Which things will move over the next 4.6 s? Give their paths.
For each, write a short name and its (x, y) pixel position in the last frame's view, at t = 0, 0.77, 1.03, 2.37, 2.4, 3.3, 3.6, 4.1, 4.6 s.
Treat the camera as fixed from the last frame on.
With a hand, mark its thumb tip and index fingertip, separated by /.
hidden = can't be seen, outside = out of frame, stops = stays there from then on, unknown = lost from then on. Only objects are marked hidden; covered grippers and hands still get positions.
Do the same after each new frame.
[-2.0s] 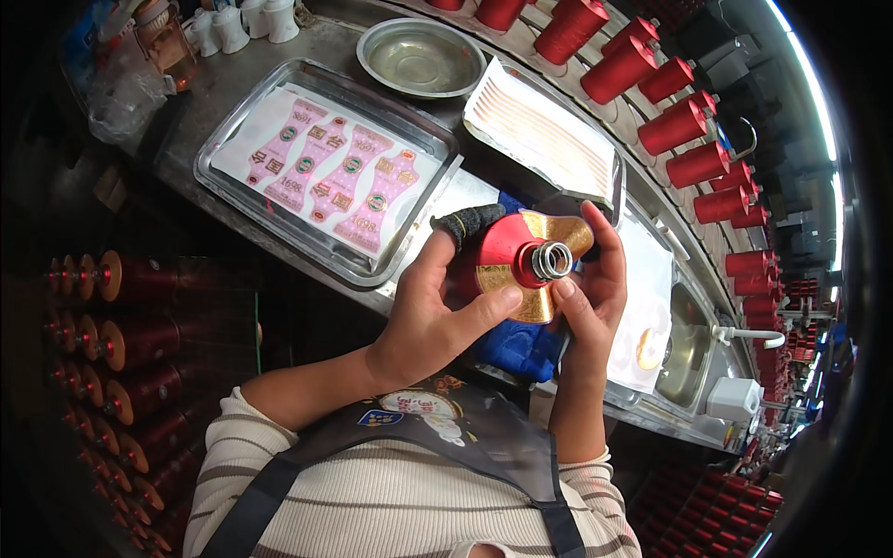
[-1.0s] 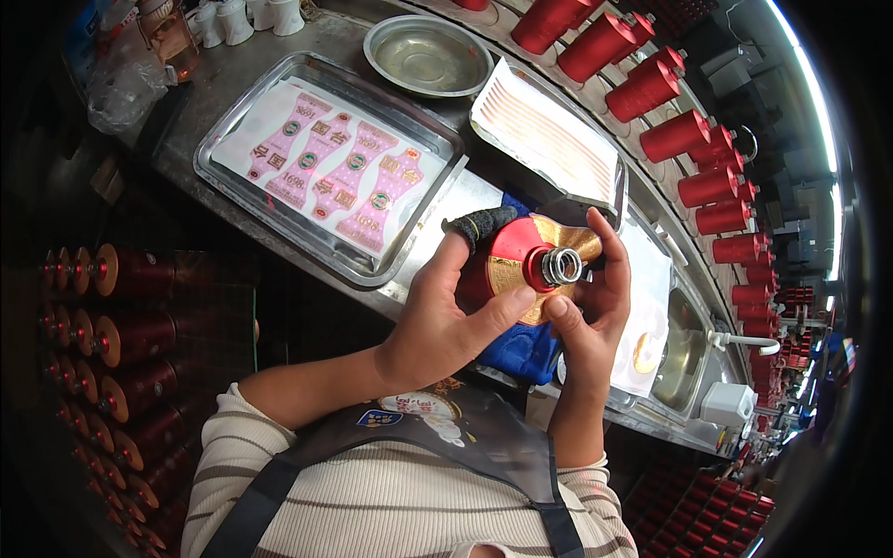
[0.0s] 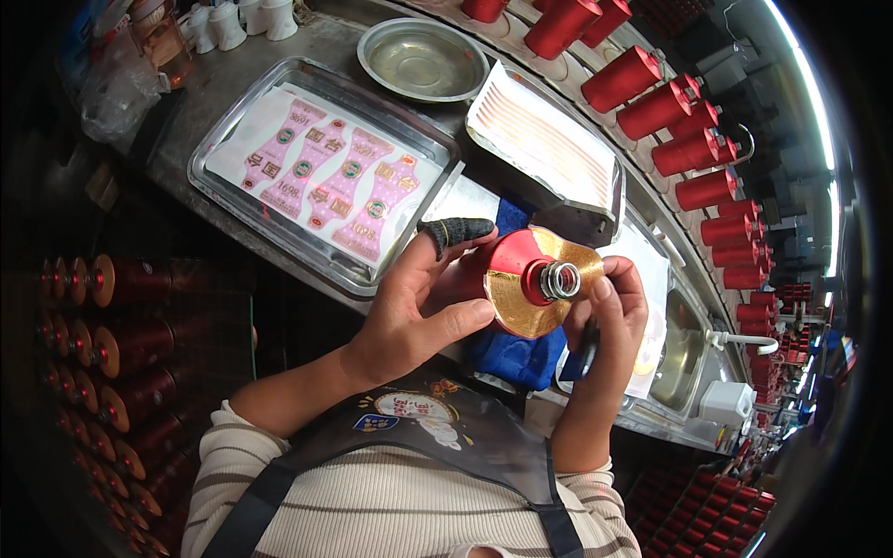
gold ring decal: (537, 304) (685, 284) (703, 331) (623, 366) (618, 366) (537, 296) (530, 293) (522, 291) (519, 289)
dark blue scraper: (580, 354) (654, 360) (682, 373) (614, 438) (608, 439) (557, 364) (542, 356) (533, 356) (526, 363)
left hand: (483, 315)/(487, 228) (468, 325)/(476, 224) (485, 347)/(480, 227) (567, 361)/(582, 345) (564, 371)/(582, 341) (509, 286)/(486, 201) (497, 287)/(489, 199) (509, 284)/(493, 206) (494, 284)/(490, 205)
right hand: (591, 282)/(597, 264) (676, 306)/(679, 292) (707, 340)/(708, 336) (643, 361)/(639, 318) (635, 366)/(636, 320) (566, 279)/(585, 225) (567, 291)/(601, 238) (551, 279)/(603, 225) (536, 288)/(586, 229)

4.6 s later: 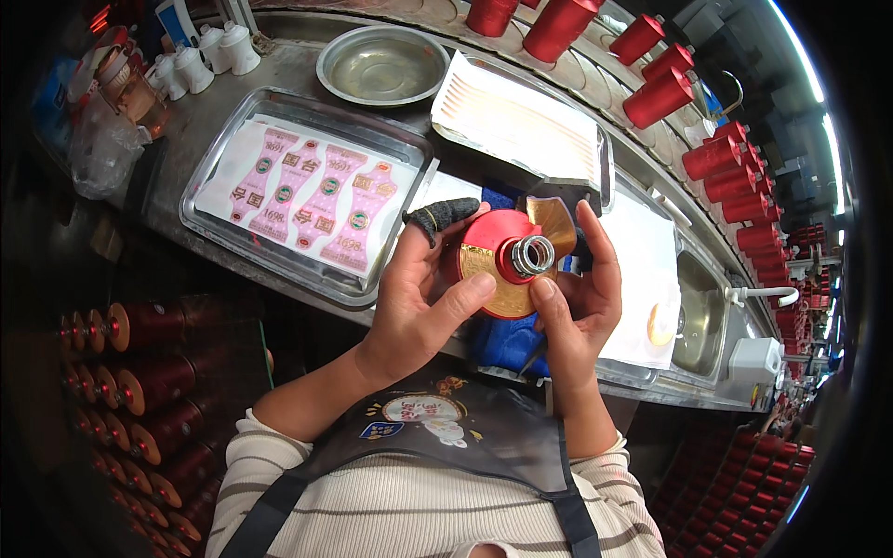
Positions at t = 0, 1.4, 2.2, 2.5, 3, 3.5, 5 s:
red bottle: (495, 262) (492, 269) (490, 265) (488, 276) (486, 270) (477, 274) (487, 273)
gold ring decal: (515, 283) (504, 281) (505, 273) (498, 281) (494, 279) (483, 283) (498, 283)
dark blue scraper: (534, 356) (537, 353) (541, 355) (539, 337) (543, 343) (547, 344) (557, 305)
left hand: (485, 282)/(473, 205) (505, 329)/(476, 239) (523, 349)/(511, 305) (507, 327)/(479, 260) (492, 332)/(471, 200) (484, 334)/(485, 215) (484, 304)/(496, 217)
right hand: (534, 279)/(579, 209) (531, 280)/(574, 207) (541, 271)/(571, 198) (533, 255)/(558, 188) (534, 269)/(568, 189) (529, 274)/(558, 194) (553, 256)/(539, 227)

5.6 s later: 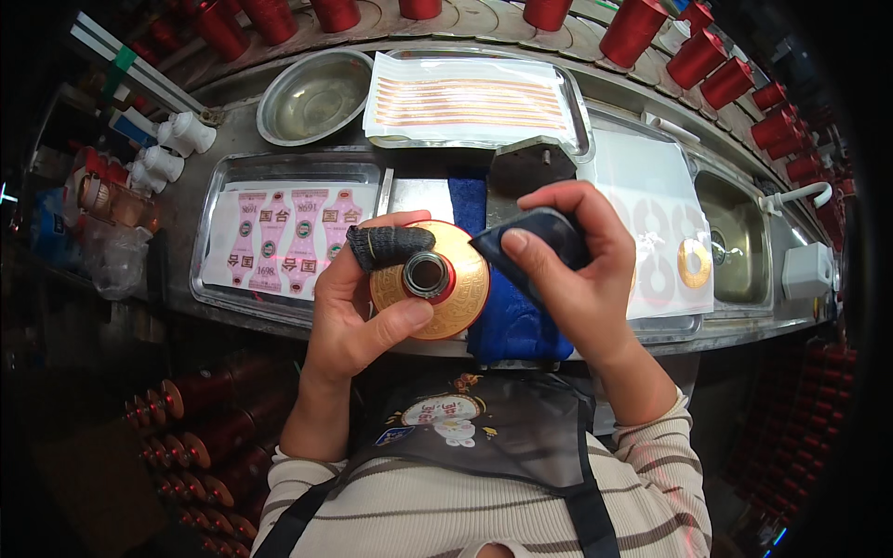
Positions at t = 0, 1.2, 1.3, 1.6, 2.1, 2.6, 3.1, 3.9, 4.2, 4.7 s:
red bottle: (428, 280) (450, 268) (448, 270) (453, 249) (454, 247) (451, 250) (450, 251) (455, 247) (444, 249) (460, 239)
gold ring decal: (434, 290) (460, 273) (460, 271) (465, 252) (464, 249) (463, 248) (461, 247) (464, 235) (450, 237) (465, 234)
dark blue scraper: (527, 251) (455, 354) (495, 316) (452, 326) (475, 310) (496, 296) (484, 298) (483, 298) (491, 296) (458, 303)
left hand: (424, 312)/(419, 221) (485, 310)/(432, 230) (491, 310)/(434, 224) (493, 296)/(430, 226) (498, 278)/(420, 220) (468, 319)/(422, 197) (491, 297)/(406, 212) (495, 293)/(431, 212) (486, 292)/(411, 222) (478, 280)/(420, 215)
right hand: (508, 252)/(527, 219) (480, 369)/(451, 365) (502, 330)/(482, 328) (479, 337)/(449, 337) (483, 308)/(459, 305) (475, 312)/(481, 299) (464, 317)/(469, 304) (464, 312)/(469, 300) (466, 304)/(472, 291) (463, 333)/(427, 330)

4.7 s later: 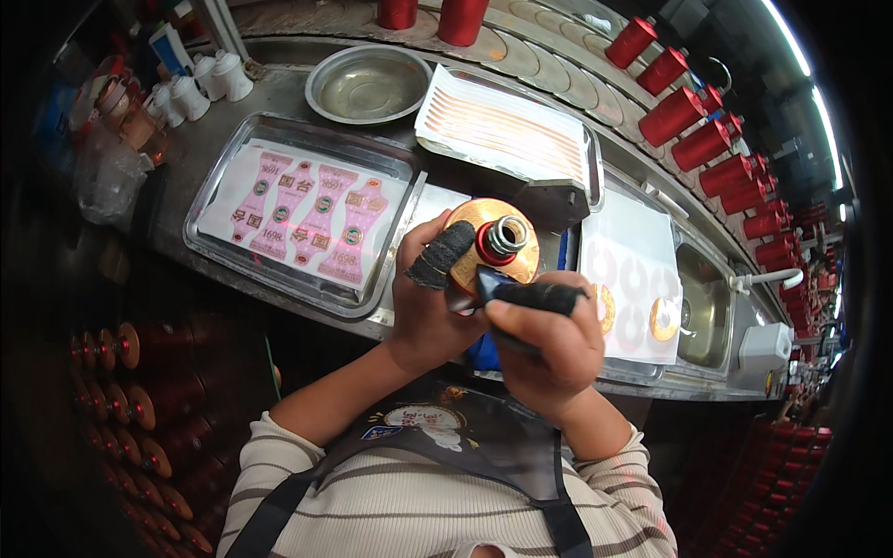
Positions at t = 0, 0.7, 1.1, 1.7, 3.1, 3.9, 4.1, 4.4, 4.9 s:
red bottle: (486, 252) (483, 281) (470, 274) (473, 273) (535, 307) (542, 291) stops
gold ring decal: (491, 250) (488, 288) (479, 280) (489, 280) hidden hidden hidden hidden hidden
dark blue scraper: (502, 300) (572, 212) (553, 276) (512, 190) hidden (579, 376) (580, 378) (580, 381) (576, 385)
left hand: (492, 295)/(457, 222) (488, 337)/(474, 225) (486, 331)/(471, 225) (477, 336)/(461, 224) (559, 289)/(507, 232) (574, 278)/(523, 227) (576, 280)/(518, 212) (372, 213)/(370, 185) (368, 192)/(370, 171)
right hand: (493, 331)/(479, 317) (562, 198)/(572, 193) (533, 273)/(551, 253) (489, 195)/(503, 174) (541, 325)/(558, 319) (568, 333)/(582, 294) (551, 353)/(578, 292) (574, 333)/(589, 287) (572, 330)/(587, 289)

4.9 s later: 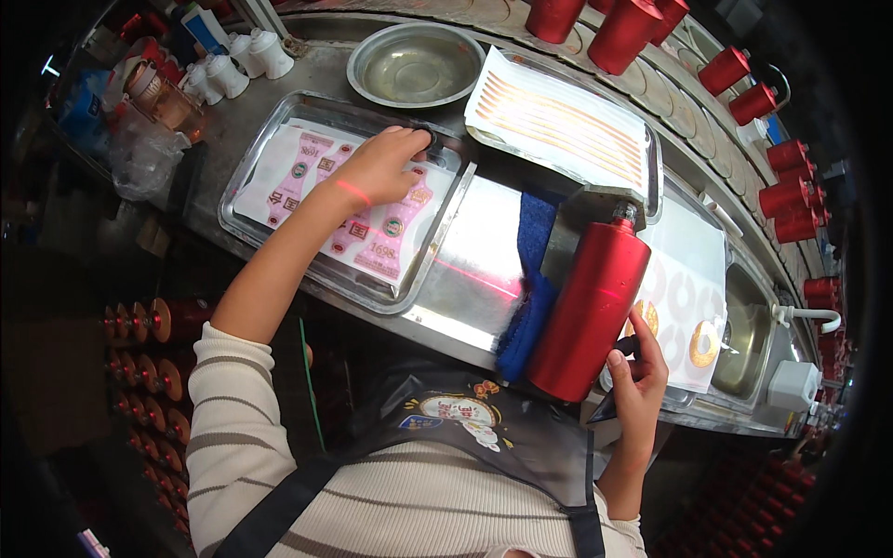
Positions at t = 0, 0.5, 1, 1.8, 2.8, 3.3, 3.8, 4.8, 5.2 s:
dark blue scraper: (603, 407) (605, 406) (594, 421) (606, 415) hidden hidden hidden (617, 396) hidden
pink label decal with gold lettering: (393, 223) (401, 214) (409, 240) (673, 390) (610, 319) stops
left hand: (412, 177)/(416, 155) (426, 162)/(413, 152) (403, 194)/(401, 163) (648, 278)/(653, 249) (566, 378)/(595, 322) (570, 381)/(604, 326) (571, 376)/(605, 306) (564, 360)/(589, 277) (562, 371)/(577, 269)
right hand: (609, 350)/(632, 307) (612, 346)/(630, 305) (577, 392)/(635, 312) (596, 385)/(621, 323) (582, 351)/(619, 284) (580, 364)/(614, 290) (583, 352)/(619, 277) (604, 344)/(639, 271) (580, 383)/(622, 296)

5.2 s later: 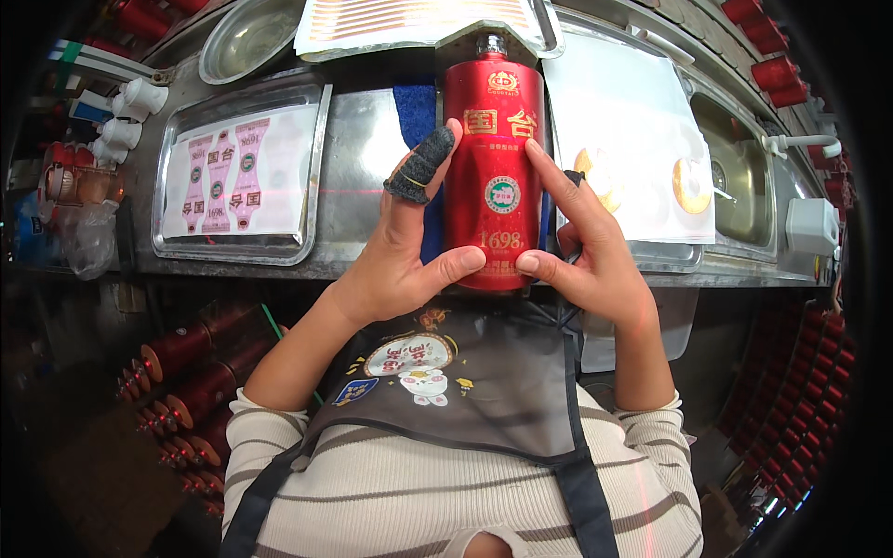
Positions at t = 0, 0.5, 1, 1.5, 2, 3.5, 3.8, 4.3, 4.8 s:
dark blue scraper: hidden hidden hidden (566, 310) hidden (564, 86) (510, 125) (567, 266) (585, 250)
left hand: (484, 261)/(446, 135) (467, 241)/(440, 124) (478, 255)/(440, 124) (488, 263)/(475, 151) (491, 259)/(478, 151) (494, 281)/(437, 149) (479, 272)/(424, 153) (483, 259)/(434, 177) (458, 288)/(438, 257)
right hand: (518, 269)/(533, 149) (531, 252)/(532, 146) (529, 256)/(536, 144) (517, 259)/(527, 151) (508, 233)/(517, 124) (539, 98)/(543, 69) (528, 173)/(524, 154) (556, 242)/(577, 239) (579, 228)/(605, 223)

